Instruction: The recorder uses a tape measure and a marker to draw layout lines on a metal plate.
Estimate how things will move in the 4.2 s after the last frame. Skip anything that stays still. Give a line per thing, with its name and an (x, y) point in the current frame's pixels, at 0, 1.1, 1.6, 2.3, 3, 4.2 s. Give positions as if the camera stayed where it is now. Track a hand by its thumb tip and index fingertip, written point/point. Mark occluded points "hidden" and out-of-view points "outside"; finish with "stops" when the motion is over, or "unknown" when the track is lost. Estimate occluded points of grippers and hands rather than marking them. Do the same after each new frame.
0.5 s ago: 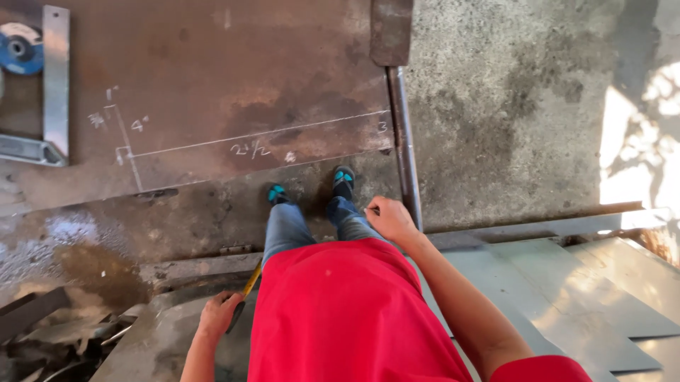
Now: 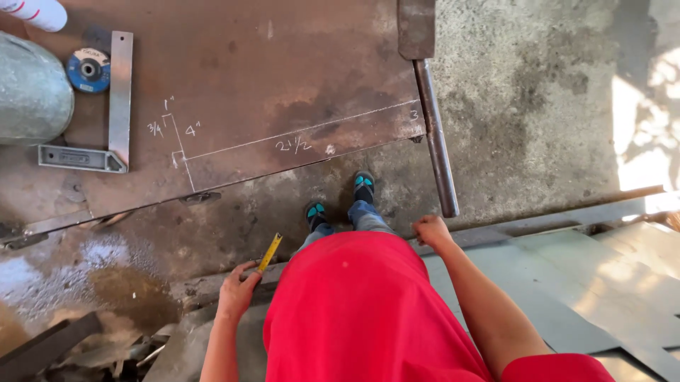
black tape measure with yellow blade: (255, 271) hidden hidden hidden (328, 227) (372, 156)
left hand: (257, 272)/(253, 263) (58, 135)/(70, 123) (65, 140)/(71, 128) outside (342, 227)/(338, 224) (380, 144)/(373, 144)
right hand: (412, 224)/(413, 228) (404, 256)/(406, 260) (405, 255)/(407, 260) (401, 252)/(403, 256) (441, 217)/(437, 216) (489, 156)/(480, 158)

